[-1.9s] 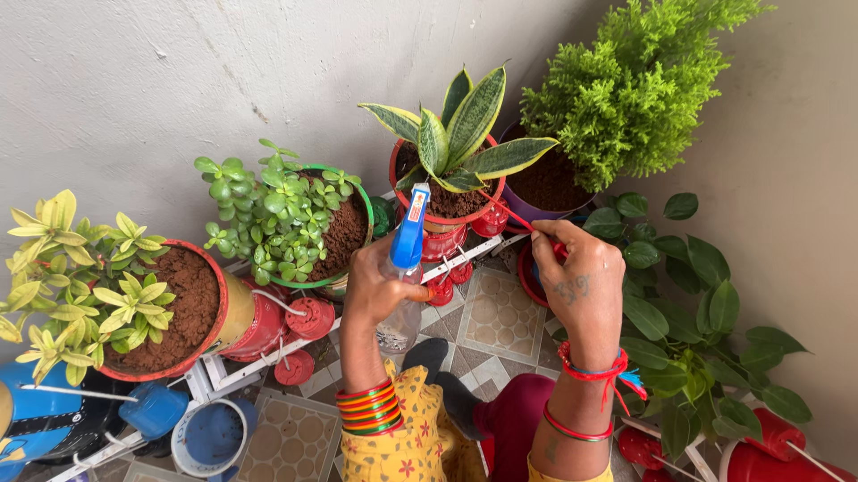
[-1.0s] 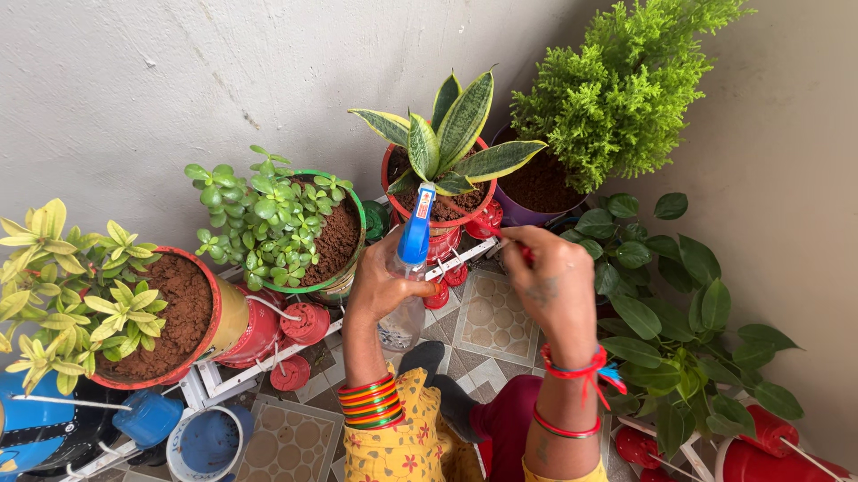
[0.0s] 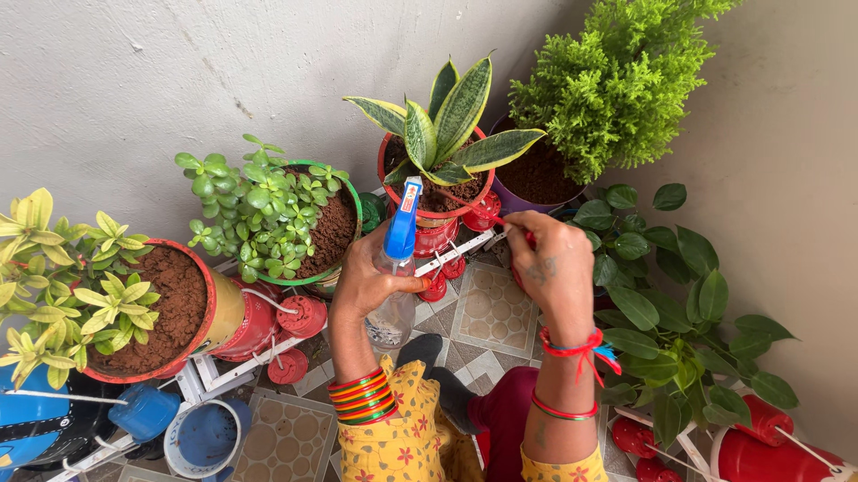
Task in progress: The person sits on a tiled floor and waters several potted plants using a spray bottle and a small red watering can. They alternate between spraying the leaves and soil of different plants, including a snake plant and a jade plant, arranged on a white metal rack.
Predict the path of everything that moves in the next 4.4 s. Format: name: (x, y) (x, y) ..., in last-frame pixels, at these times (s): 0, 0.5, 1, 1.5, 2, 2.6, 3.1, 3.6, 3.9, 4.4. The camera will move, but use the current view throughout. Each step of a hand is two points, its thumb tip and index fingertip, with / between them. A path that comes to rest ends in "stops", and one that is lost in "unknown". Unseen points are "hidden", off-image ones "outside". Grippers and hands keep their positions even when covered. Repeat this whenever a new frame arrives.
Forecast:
clear spray bottle with blue nozzle: (395, 265) (394, 271) (367, 315) (300, 355) (317, 356) (312, 356) (313, 361) (306, 374) (316, 367) (314, 364)
red plastic fork: (484, 214) (507, 208) (430, 240) (361, 237) (341, 274) (367, 272) (367, 257) (374, 257) (365, 256) (359, 251)
left hand: (426, 286)/(415, 226) (427, 293)/(413, 230) (408, 326)/(360, 252) (344, 364)/(301, 292) (350, 386)/(333, 309) (348, 385)/(328, 315) (353, 391)/(335, 317) (347, 404)/(345, 314) (354, 399)/(344, 311) (351, 396)/(342, 306)
right hand: (510, 225)/(510, 216) (533, 219)/(536, 212) (443, 245)/(445, 232) (390, 245)/(393, 234) (369, 278)/(367, 265) (388, 280)/(381, 266) (402, 270)/(397, 251) (409, 270)/(402, 259) (396, 271)/(388, 259) (393, 269)/(390, 255)

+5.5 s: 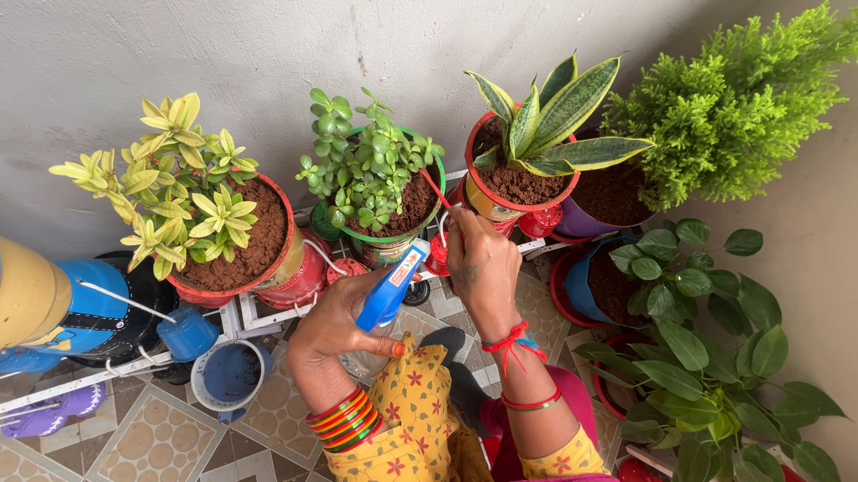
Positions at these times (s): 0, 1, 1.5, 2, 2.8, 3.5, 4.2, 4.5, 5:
clear spray bottle with blue nozzle: (374, 323) (344, 309) (347, 310) (366, 311) (467, 271) stops
red plastic fork: (444, 201) (424, 235) (428, 235) (494, 219) (573, 214) (576, 214) (567, 209) (576, 208) (592, 213)
left hand: (401, 360)/(406, 276) (381, 350)/(379, 272) (383, 356)/(386, 276) (397, 354)/(404, 275) (492, 310)/(497, 240) stops
right hand: (456, 222)/(454, 211) (451, 251)/(441, 241) (460, 250)/(451, 238) (531, 244)/(527, 229) (595, 233)/(593, 220) (596, 236)/(593, 222) (591, 230)/(586, 219) (600, 232)/(595, 222) (618, 233)/(613, 221)

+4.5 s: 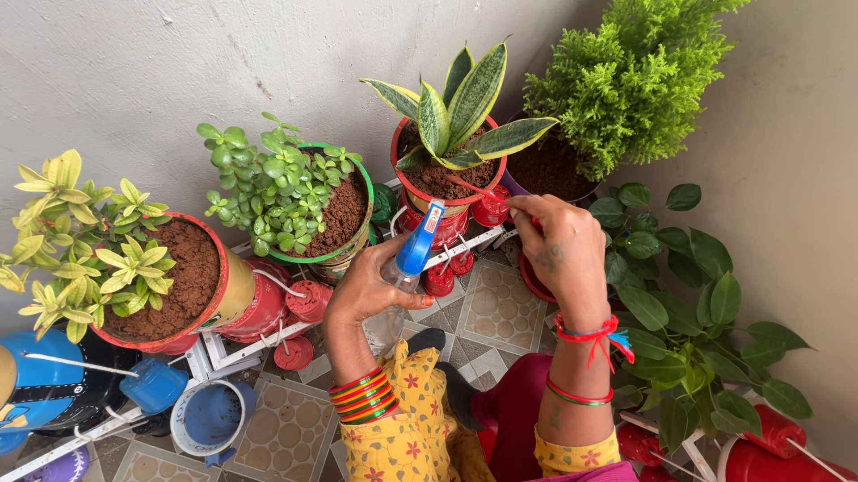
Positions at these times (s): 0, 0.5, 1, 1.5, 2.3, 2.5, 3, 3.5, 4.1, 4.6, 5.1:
red plastic fork: (491, 194) (506, 196) (501, 195) (505, 195) (504, 193) (504, 196) (506, 199) (509, 195) (517, 185) (510, 190) (519, 182)
right hand: (518, 214)/(513, 205) (534, 212)/(528, 200) (530, 212)/(525, 200) (534, 213)/(529, 201) (527, 211)/(523, 200) (533, 216)/(527, 205) (530, 217)/(525, 208) (535, 210)/(531, 201) (537, 200)/(531, 192) (524, 206)/(519, 197) (534, 195)/(531, 186)

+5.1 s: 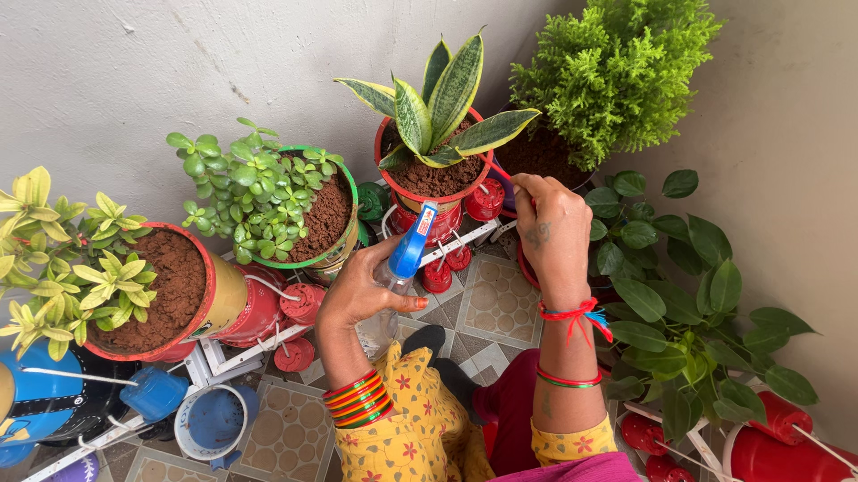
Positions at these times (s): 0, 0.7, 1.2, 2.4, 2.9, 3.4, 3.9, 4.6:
clear spray bottle with blue nozzle: (394, 276) (392, 275) (392, 274) (314, 308) (290, 324) (283, 337) (278, 340) (277, 343)
red plastic fork: (504, 175) (494, 187) (489, 191) (413, 199) (336, 249) (325, 254) (331, 248) (332, 251)
left hand: (424, 310)/(417, 237) (423, 307)/(414, 233) (422, 308)/(412, 235) (351, 334)/(327, 268) (323, 356)/(300, 290) (319, 364)/(291, 295) (317, 367)/(293, 299) (317, 367)/(296, 301)
right hand: (520, 189)/(516, 180) (511, 199)/(508, 191) (511, 207)/(507, 198) (446, 214)/(444, 200) (355, 255)/(357, 241) (344, 259)/(343, 247) (356, 251)/(352, 237) (349, 253)/(346, 243)

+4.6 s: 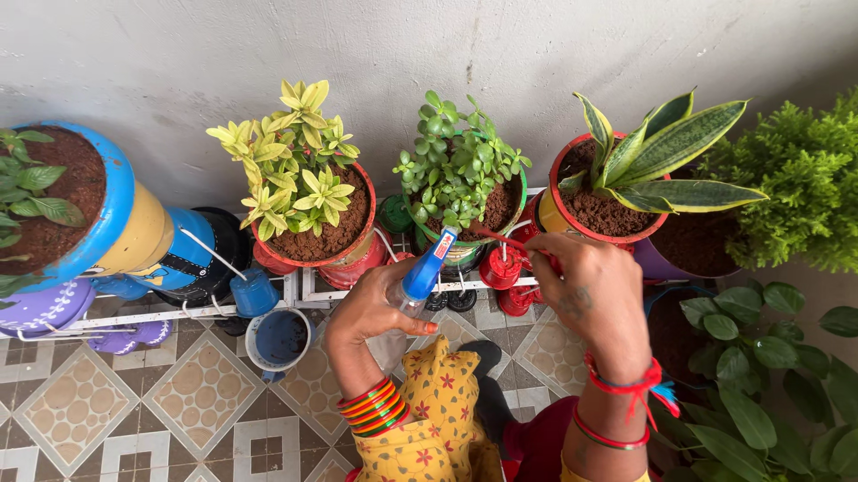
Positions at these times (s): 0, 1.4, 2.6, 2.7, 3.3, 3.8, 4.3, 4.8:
red plastic fork: (513, 244) (532, 232) stops
right hand: (530, 253)/(529, 243) (557, 243)/(556, 231) (549, 238)/(546, 229) (544, 246)/(541, 235) (543, 241)/(541, 232) (551, 239)/(547, 230) (546, 242)/(541, 229) (555, 246)/(548, 232)

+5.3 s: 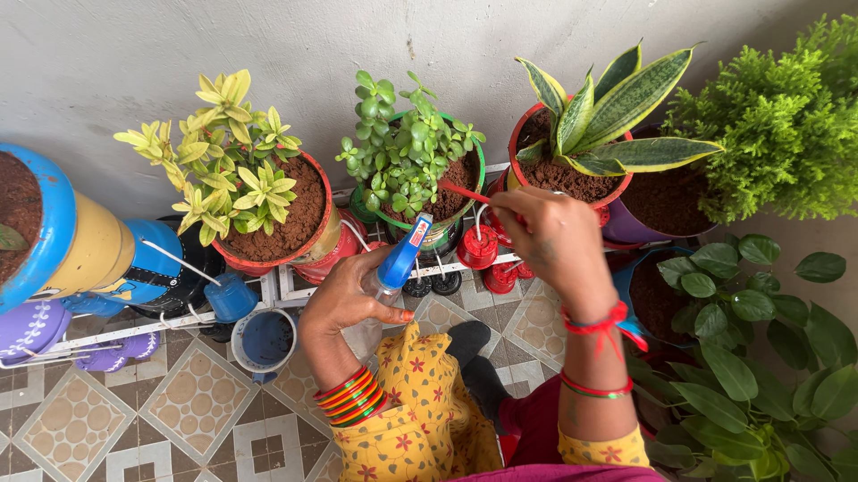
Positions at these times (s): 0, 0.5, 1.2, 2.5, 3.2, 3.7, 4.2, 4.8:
red plastic fork: (483, 199) (482, 196) (492, 202) (496, 202) (498, 193) (497, 203) (515, 219) (508, 211)
right hand: (496, 210)/(495, 201) (500, 211)/(495, 199) (515, 219)/(509, 204) (517, 217)/(508, 205) (523, 215)/(515, 201) (529, 221)/(524, 208) (560, 239)/(551, 225) (546, 218)/(548, 209)

